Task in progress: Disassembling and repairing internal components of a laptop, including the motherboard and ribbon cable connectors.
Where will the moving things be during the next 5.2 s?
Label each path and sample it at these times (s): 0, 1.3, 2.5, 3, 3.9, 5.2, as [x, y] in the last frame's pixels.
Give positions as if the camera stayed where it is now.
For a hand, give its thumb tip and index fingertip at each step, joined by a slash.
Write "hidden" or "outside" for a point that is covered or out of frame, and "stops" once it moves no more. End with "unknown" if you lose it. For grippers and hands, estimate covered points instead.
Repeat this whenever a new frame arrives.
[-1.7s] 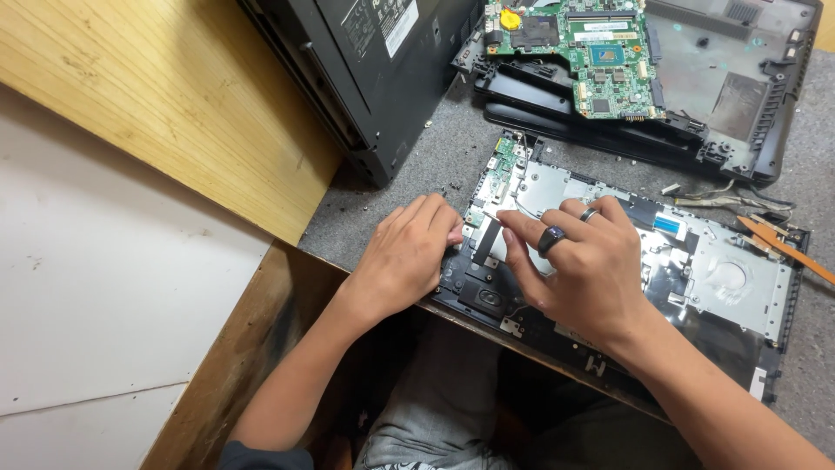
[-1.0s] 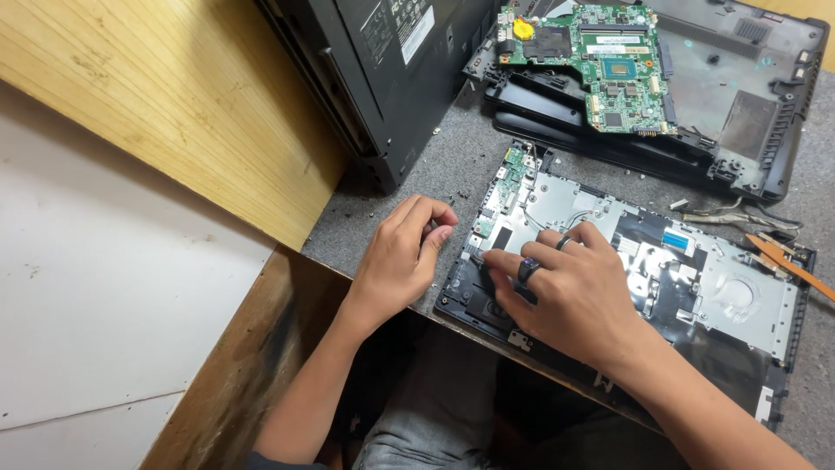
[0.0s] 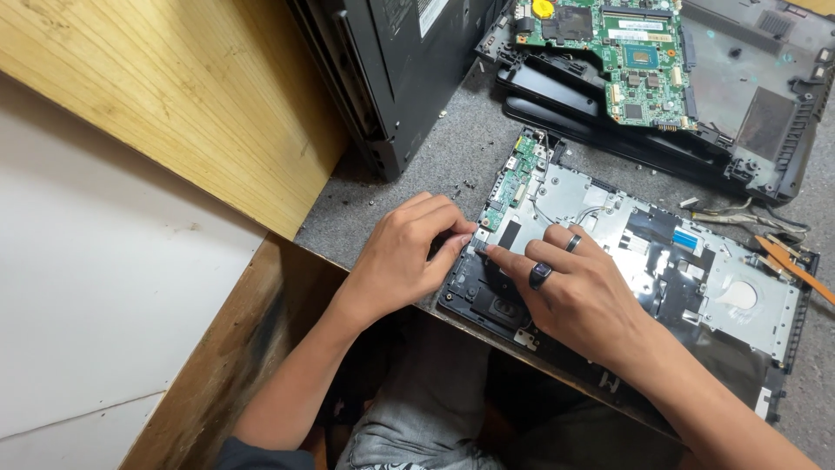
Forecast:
right hand: [507, 264]/[489, 249] [498, 246]/[477, 239] [491, 259]/[479, 246] stops

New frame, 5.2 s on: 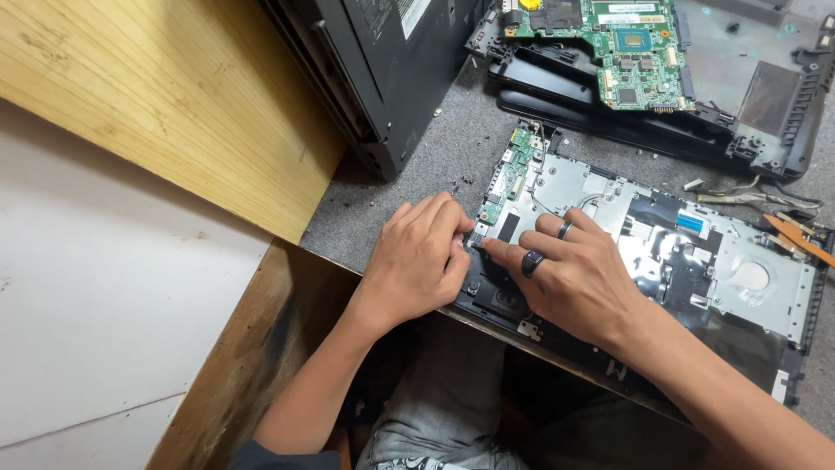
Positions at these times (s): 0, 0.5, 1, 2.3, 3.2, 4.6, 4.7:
small thin metal blade: [476, 244] [474, 243] [472, 242] [473, 237] [469, 228] stops
right hand: [499, 252]/[487, 244] [491, 250]/[486, 244] [491, 246]/[488, 243] [495, 245]/[495, 244] [482, 234]/[482, 234] stops

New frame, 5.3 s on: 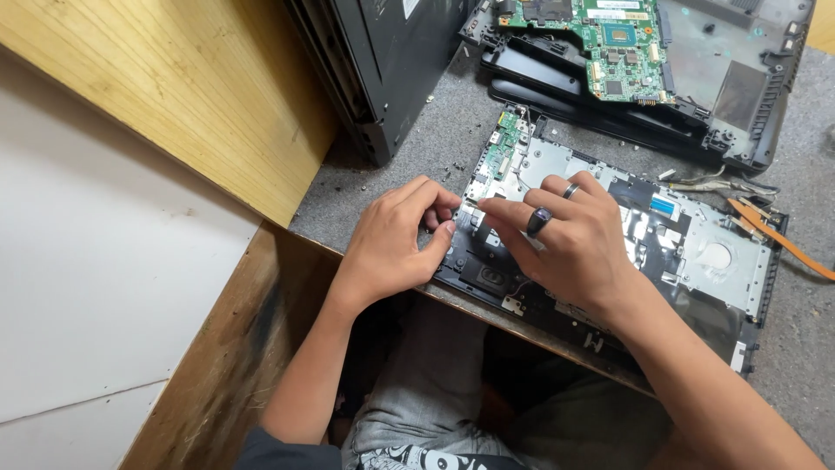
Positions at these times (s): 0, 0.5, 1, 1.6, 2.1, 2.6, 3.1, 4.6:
small thin metal blade: [471, 204] [484, 201] [459, 219] [463, 217] [458, 227] stops
left hand: [449, 227]/[454, 214] [457, 214]/[456, 217] [442, 207]/[452, 199] [444, 214]/[454, 204] [444, 213]/[455, 203] [444, 212]/[454, 202] [444, 212]/[454, 201] [455, 205]/[446, 212]
right hand: [490, 213]/[485, 209] [505, 208]/[499, 205] [479, 228]/[478, 224] [483, 225]/[478, 220] [475, 233]/[472, 230] [477, 226]/[475, 221] [478, 225]/[477, 221] [478, 230]/[475, 227]

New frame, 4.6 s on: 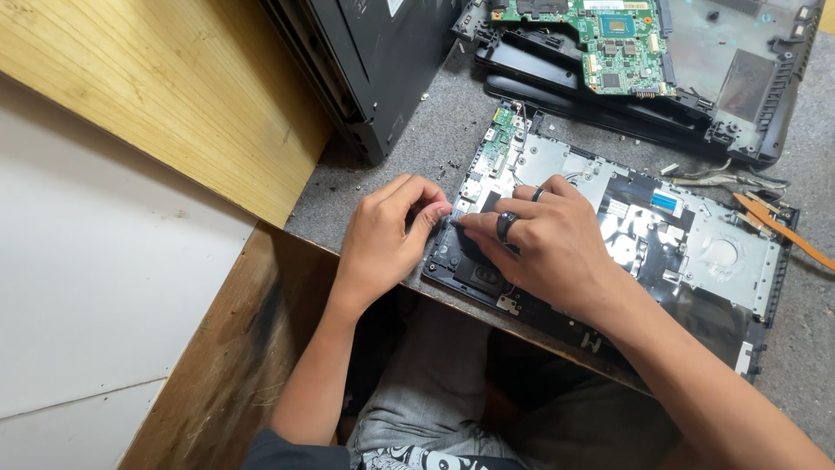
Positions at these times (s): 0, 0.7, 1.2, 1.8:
small thin metal blade: [454, 221] [462, 208] [456, 211] [445, 250]
left hand: [450, 204]/[441, 211] [453, 210]/[458, 209] [449, 209]/[459, 209] [432, 194]/[447, 177]
right hand: [475, 229]/[472, 226] [487, 215]/[475, 209] [481, 216]/[465, 213] [460, 250]/[454, 248]

